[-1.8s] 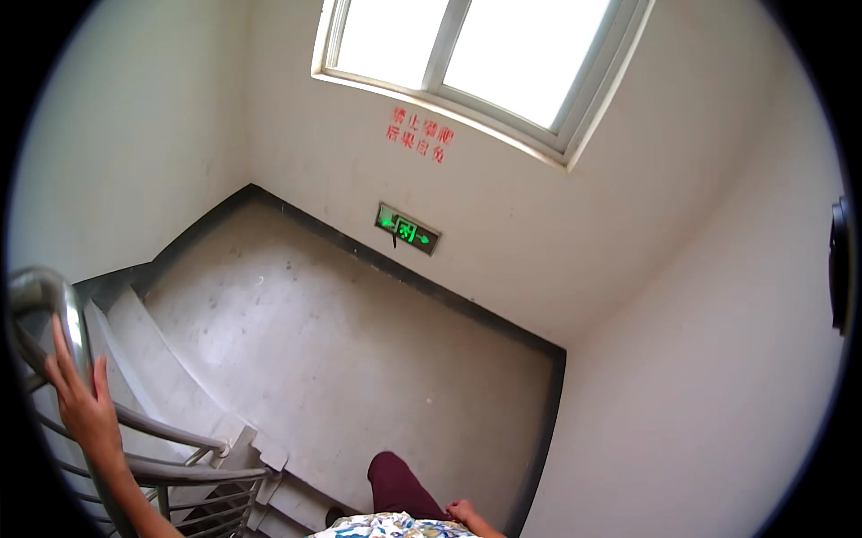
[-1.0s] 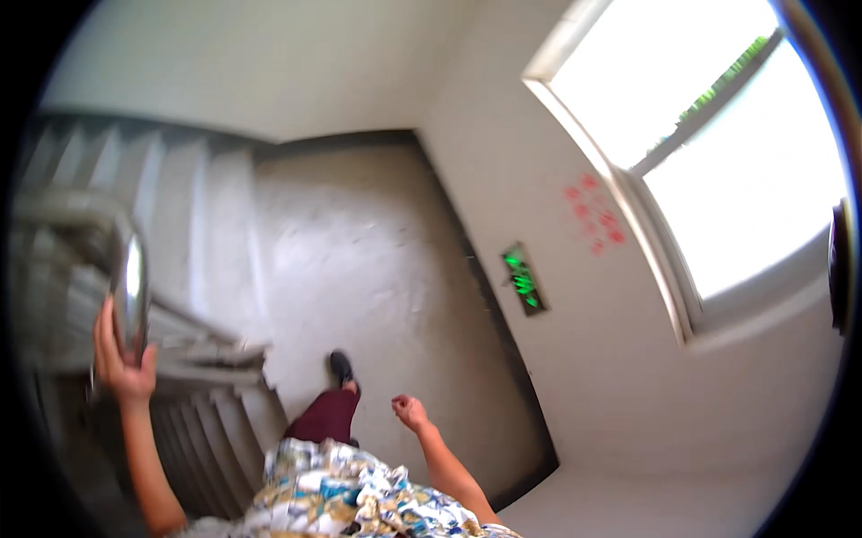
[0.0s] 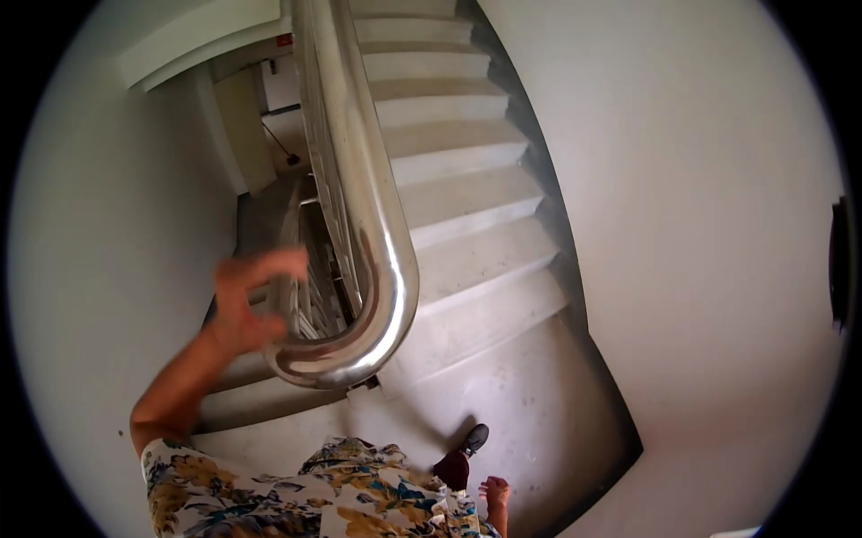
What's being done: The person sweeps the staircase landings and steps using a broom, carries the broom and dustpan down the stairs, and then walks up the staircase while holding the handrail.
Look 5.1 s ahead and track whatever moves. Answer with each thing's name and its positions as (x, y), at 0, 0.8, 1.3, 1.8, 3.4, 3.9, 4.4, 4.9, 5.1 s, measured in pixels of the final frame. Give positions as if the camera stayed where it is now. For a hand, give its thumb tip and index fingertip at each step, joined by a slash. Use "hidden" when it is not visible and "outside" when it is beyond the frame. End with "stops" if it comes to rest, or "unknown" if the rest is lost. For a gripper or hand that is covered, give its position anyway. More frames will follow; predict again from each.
left hand: (287, 310)/(289, 248) (157, 118)/(129, 127) (220, 160)/(200, 149) (277, 99)/(252, 94) outside outside outside outside outside
right hand: (486, 480)/(484, 478) (480, 483)/(478, 486) (452, 460)/(451, 458) (499, 378)/(498, 377) (575, 270)/(573, 274) (589, 230)/(586, 231) (578, 269)/(579, 276) (558, 255)/(555, 257) (560, 268)/(556, 269)

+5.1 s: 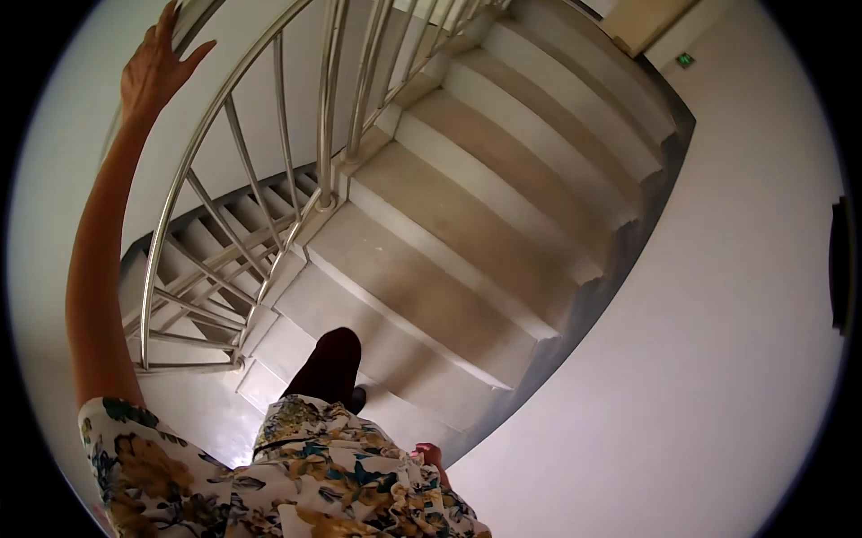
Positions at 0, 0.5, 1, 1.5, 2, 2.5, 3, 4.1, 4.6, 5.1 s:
right hand: (416, 448)/(413, 444) (422, 405)/(418, 407) (489, 253)/(482, 259) (586, 209)/(576, 217) (627, 239)/(623, 244) (701, 200)/(702, 205) (718, 164)/(713, 167) (688, 34)/(685, 38) outside outside

